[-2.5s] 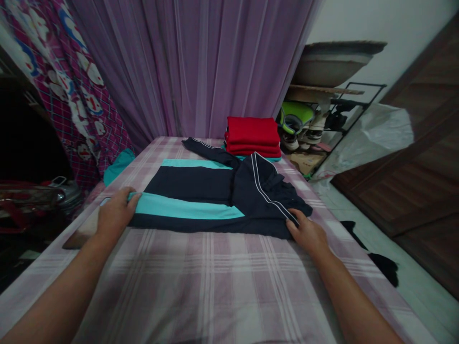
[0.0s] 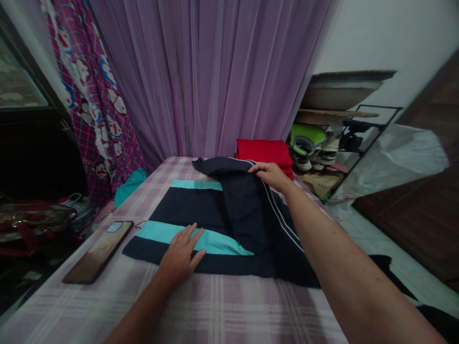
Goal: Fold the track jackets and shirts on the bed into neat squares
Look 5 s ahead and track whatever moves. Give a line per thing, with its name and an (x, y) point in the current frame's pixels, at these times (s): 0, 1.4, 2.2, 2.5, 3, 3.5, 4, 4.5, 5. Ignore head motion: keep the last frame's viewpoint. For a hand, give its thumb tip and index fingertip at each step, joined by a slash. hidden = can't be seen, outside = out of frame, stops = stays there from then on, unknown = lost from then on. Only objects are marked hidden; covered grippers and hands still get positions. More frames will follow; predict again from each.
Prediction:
left hand: (202, 250)/(203, 230) (219, 184)/(221, 182) (149, 240)/(161, 234) (145, 238)/(159, 225) (145, 255)/(161, 244) (194, 236)/(189, 220) (191, 235)/(188, 221) (158, 266)/(168, 247) (141, 262)/(159, 253)
right hand: (254, 175)/(247, 172) (283, 237)/(278, 229) (293, 246)/(281, 242) (299, 246)/(289, 239) (298, 258)/(284, 256) (207, 239)/(209, 223) (269, 253)/(264, 237) (308, 283)/(286, 262) (300, 273)/(284, 257)

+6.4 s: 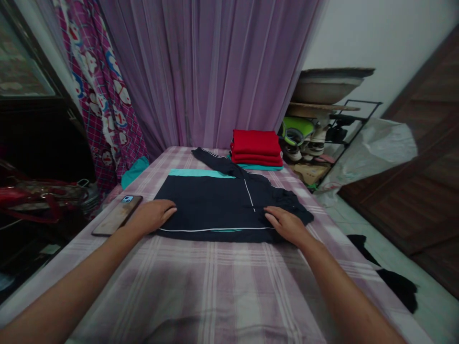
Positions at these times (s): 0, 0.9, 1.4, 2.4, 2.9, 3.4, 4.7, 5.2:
navy track jacket with teal panels and white stripes: (228, 205) (226, 205) (225, 207) (217, 204) (220, 212) (225, 213) (229, 211) (230, 211)
left hand: (175, 209)/(174, 207) (178, 207)/(176, 199) (178, 208)/(178, 199) (179, 172)/(180, 171) (163, 194)/(169, 196) (193, 182)/(197, 180) (219, 214)/(226, 204) (200, 215)/(199, 215)
right hand: (269, 216)/(265, 212) (266, 209)/(262, 200) (252, 228)/(249, 215) (240, 168)/(240, 170) (251, 194)/(248, 195) (253, 204)/(247, 202) (274, 195)/(267, 195) (268, 203)/(257, 197)

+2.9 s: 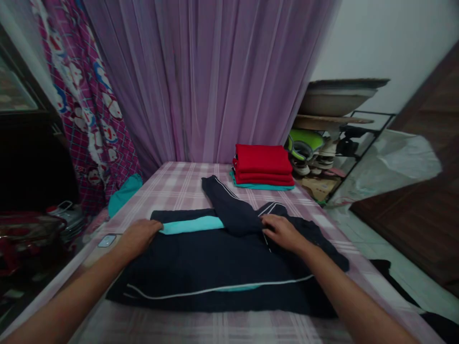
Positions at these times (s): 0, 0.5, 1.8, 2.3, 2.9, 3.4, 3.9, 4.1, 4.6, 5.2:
navy track jacket with teal panels and white stripes: (226, 253) (232, 254) (240, 258) (241, 260) (233, 263) (231, 254) (235, 254) (230, 255) stops
left hand: (153, 230)/(162, 230) (192, 212)/(197, 209) (228, 271)/(236, 254) (202, 271)/(200, 268) (156, 237)/(159, 230) (168, 223)/(168, 221) (187, 221)/(186, 215) (205, 243)/(199, 225) (207, 247)/(199, 225) (206, 247)/(199, 226)
right hand: (264, 227)/(260, 226) (266, 238)/(258, 234) (292, 228)/(282, 227) (286, 241)/(271, 231) (279, 232)/(276, 233) (269, 221)/(270, 223) (260, 220)/(256, 216) (232, 235)/(227, 223) (240, 219)/(240, 208) (268, 214)/(270, 205)

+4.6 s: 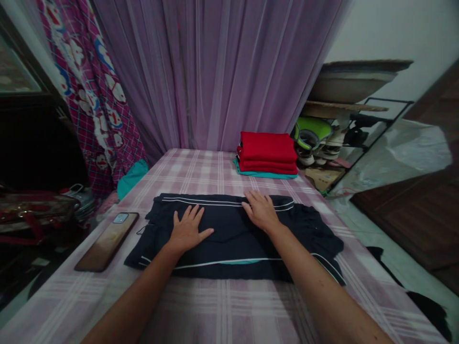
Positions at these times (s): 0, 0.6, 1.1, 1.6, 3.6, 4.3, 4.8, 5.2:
navy track jacket with teal panels and white stripes: (233, 233) (233, 233) (233, 233) (233, 233) (242, 241) (261, 236) stops
left hand: (212, 228)/(204, 209) (211, 227)/(204, 209) (212, 228)/(205, 209) (202, 213)/(199, 202) (170, 212)/(155, 218) (251, 205)/(244, 196) (234, 202)/(231, 198) (216, 200)/(208, 202)
right hand: (243, 204)/(243, 194) (269, 200)/(272, 192) (250, 197)/(252, 185) (228, 215)/(229, 204) (265, 232)/(257, 225) (291, 232)/(282, 224) (290, 234)/(281, 223) (218, 286)/(226, 243)

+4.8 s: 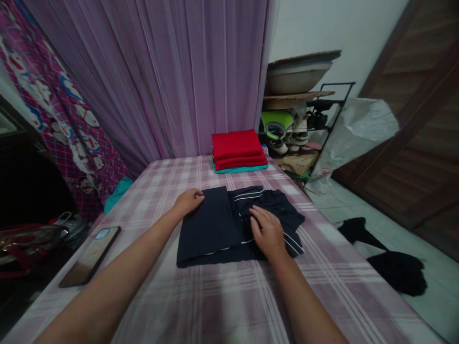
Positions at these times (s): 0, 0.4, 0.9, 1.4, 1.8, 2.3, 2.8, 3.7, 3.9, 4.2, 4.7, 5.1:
navy track jacket with teal panels and white stripes: (233, 226) (232, 227) (229, 226) (195, 238) (191, 239) (194, 227) (199, 223) (196, 224) (196, 225) (195, 224) (193, 224) (186, 234)
left hand: (206, 201)/(205, 198) (192, 203)/(187, 205) (194, 201)/(191, 200) (156, 220)/(151, 216) (148, 221)/(146, 224) (163, 232)/(161, 226) (187, 227)/(187, 213) (152, 254)/(156, 245) (154, 249)/(157, 242) (184, 245)/(184, 226) (156, 277)/(163, 254) (136, 251)/(138, 249)
right hand: (252, 219)/(246, 211) (191, 277)/(199, 238) (188, 267)/(192, 238) (197, 256)/(193, 240) (241, 213)/(243, 210) (210, 191)/(209, 180) (214, 233)/(210, 219) (230, 241)/(227, 237) (230, 238)/(227, 235) (204, 259)/(203, 236) (231, 260)/(220, 248) (231, 237)/(229, 232)

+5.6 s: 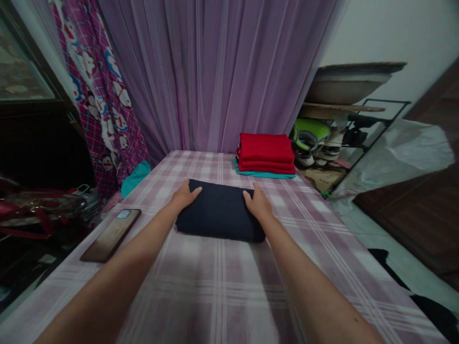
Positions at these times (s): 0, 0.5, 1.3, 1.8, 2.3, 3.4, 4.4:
navy track jacket with teal panels and white stripes: (220, 210) (220, 214) (218, 214) (221, 212) (272, 184) (274, 189) (274, 189)
left hand: (200, 187)/(191, 181) (213, 191)/(213, 183) (191, 207)/(186, 199) (192, 204)/(188, 201) (242, 185)/(236, 178) (190, 219)/(195, 217) (189, 217)/(194, 216)
right hand: (246, 191)/(252, 184) (222, 193)/(224, 183) (246, 213)/(251, 203) (250, 210)/(253, 210) (300, 179)/(309, 175) (277, 228)/(274, 224) (277, 229)/(274, 225)

